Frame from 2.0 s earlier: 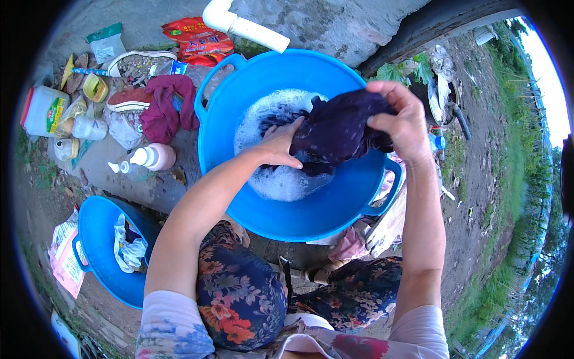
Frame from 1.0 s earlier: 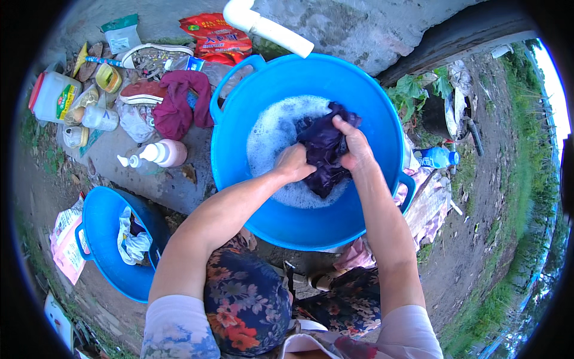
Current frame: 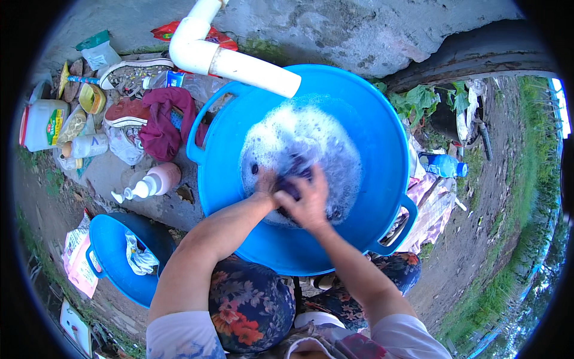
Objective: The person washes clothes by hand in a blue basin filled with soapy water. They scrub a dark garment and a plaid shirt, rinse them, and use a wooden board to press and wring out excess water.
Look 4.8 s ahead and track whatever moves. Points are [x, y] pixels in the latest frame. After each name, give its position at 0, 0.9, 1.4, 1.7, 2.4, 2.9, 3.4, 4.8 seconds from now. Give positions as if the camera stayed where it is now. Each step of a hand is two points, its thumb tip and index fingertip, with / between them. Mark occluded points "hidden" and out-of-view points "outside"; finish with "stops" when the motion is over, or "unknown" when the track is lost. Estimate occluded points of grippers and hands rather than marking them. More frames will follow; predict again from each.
dark purple garment: [293, 180] [307, 180] [315, 148] [320, 170] [302, 165] [292, 171] [284, 176] [309, 198]
left hand: [290, 193]/[286, 168] [285, 190]/[285, 171] [294, 165]/[301, 141] [304, 198]/[305, 155] [310, 151]/[285, 115] [288, 176]/[287, 146] [287, 182]/[285, 160] [324, 154]/[340, 143]
right hand: [282, 184]/[295, 170] [308, 157]/[318, 148] [330, 123]/[340, 115] [320, 156]/[333, 149] [329, 177]/[331, 177] [280, 176]/[289, 168] [287, 167]/[289, 159] [338, 173]/[341, 142]

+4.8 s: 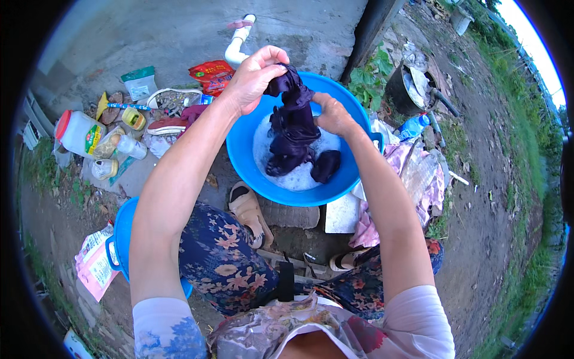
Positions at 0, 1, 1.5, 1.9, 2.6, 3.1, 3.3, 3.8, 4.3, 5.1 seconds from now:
dark purple garment: [292, 121] [329, 99] [316, 132] [315, 121] [336, 23] [299, 123] [301, 112] [307, 110] [328, 92] [297, 136]
left hand: [283, 68]/[286, 61] [301, 109]/[296, 99] [269, 73]/[269, 77] [327, 53]/[331, 48] [342, 118]/[328, 83] [297, 82]/[300, 76] [316, 69]/[323, 56] [321, 63]/[324, 47] [314, 150]/[293, 93] [296, 125]/[294, 114]
right hand: [311, 119]/[307, 101] [377, 63]/[375, 48] [384, 132]/[384, 123] [325, 79]/[342, 69] unknown

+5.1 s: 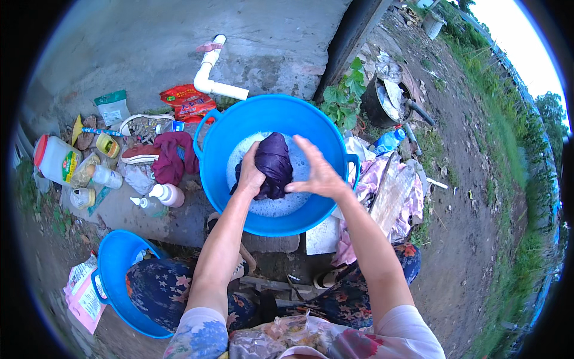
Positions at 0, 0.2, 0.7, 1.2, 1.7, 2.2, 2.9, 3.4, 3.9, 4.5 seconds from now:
dark purple garment: [273, 163] [290, 168] [272, 156] [223, 149] [249, 179] [270, 146] [286, 163] [309, 147] [313, 144] [314, 162]
left hand: [271, 152]/[268, 140] [292, 160]/[287, 143] [293, 174]/[278, 144] [282, 166]/[295, 164] [306, 170]/[297, 166] [266, 132]/[275, 133] [299, 191]/[292, 172] [266, 161]/[288, 158] [290, 160]/[280, 144] [293, 184]/[298, 172]
right hand: [286, 189]/[297, 137] [282, 173]/[291, 141] [291, 138]/[291, 134] [293, 128]/[275, 119] [272, 165]/[276, 154] [328, 155]/[301, 152] [290, 161]/[280, 164] [295, 137]/[308, 126] [305, 129]/[295, 130] [282, 148]/[277, 149]

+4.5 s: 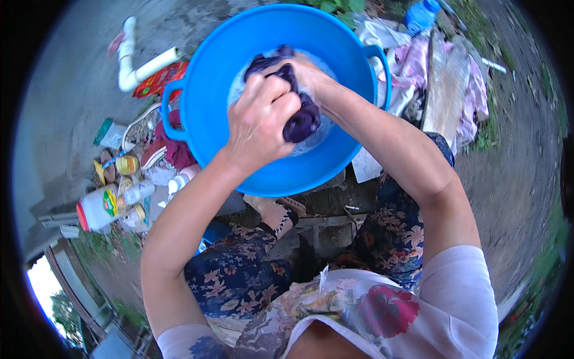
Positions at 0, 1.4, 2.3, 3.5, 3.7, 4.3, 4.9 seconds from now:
dark purple garment: [289, 97] [185, 263] stops
white garment: [381, 40] [381, 40] [375, 74] [255, 116] [271, 117] [280, 117] [353, 79]
gray and black garment: hidden hidden [399, 115] [399, 115] [399, 115] [399, 115] [421, 106]
wooden board: [446, 85] [446, 85] [431, 107] [432, 107] [431, 107] [438, 107] [489, 117]
left hand: [294, 122]/[289, 108] outside [364, 127]/[358, 113] [213, 92]/[209, 91] [258, 113]/[240, 97] [267, 107]/[262, 98] [396, 120]/[408, 106]
right hand: [266, 77]/[262, 80] [323, 129]/[320, 116] [432, 122]/[436, 121] [436, 120]/[441, 133] [437, 119]/[439, 129] [453, 122]/[442, 128] [494, 125]/[475, 123]

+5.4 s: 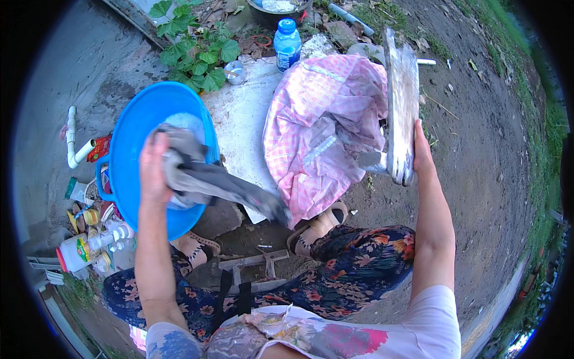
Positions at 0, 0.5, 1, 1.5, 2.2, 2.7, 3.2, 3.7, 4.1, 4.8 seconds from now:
gray and black garment: [202, 175] [180, 143] [184, 162] [184, 162] [184, 162] [184, 162] hidden hidden hidden hidden
wooden board: [402, 108] [425, 196] [414, 184] [414, 184] [414, 184] hidden hidden hidden hidden hidden
pink checked cloth: [323, 130] [323, 130] [368, 125] [356, 144] [319, 179] [246, 143] stops
dark plaid shirt: hidden hidden hidden [361, 85] [408, 94] outside [184, 155] [194, 169] [195, 160] [197, 177]
left hand: [166, 138]/[175, 131] [147, 132]/[152, 132] [158, 142]/[159, 134] [327, 165]/[335, 140] [339, 208]/[346, 188] [145, 198]/[117, 112] [176, 164]/[155, 134] [193, 176]/[182, 146] [191, 168]/[170, 144] [205, 183]/[193, 160]
right hand: [419, 120]/[401, 126] [421, 210]/[414, 213] [364, 118]/[368, 110] [323, 175]/[313, 168] [464, 72]/[456, 63] unknown

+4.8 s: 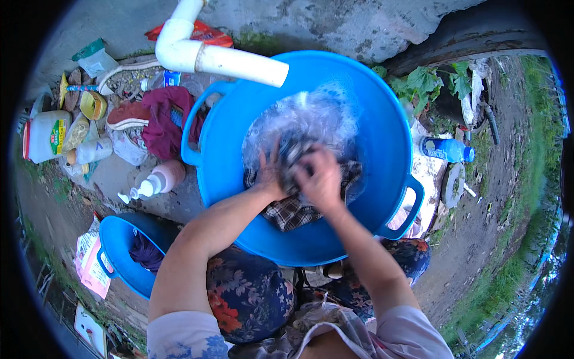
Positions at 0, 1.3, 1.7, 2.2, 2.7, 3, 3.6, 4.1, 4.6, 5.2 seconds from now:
dark plaid shirt: [302, 184] [312, 176] [310, 181] [315, 178] [314, 178] [306, 173] [314, 144] [310, 163] [317, 168] [328, 165]
left hand: [298, 187]/[292, 152] [302, 186]/[294, 154] [299, 190]/[295, 160] [296, 182]/[293, 152] [301, 187]/[302, 156] [304, 186]/[298, 152] [300, 167]/[307, 135] [292, 161]/[290, 140] [311, 183]/[296, 136] [302, 172]/[309, 141]
right hand: [293, 159]/[302, 155] [283, 139]/[296, 132] [278, 171]/[287, 164] [277, 165]/[288, 160] [284, 154]/[294, 153] [307, 142]/[315, 139] [352, 144]/[362, 140] [304, 137]/[313, 130] [324, 119]/[335, 109] [344, 127]/[342, 133]

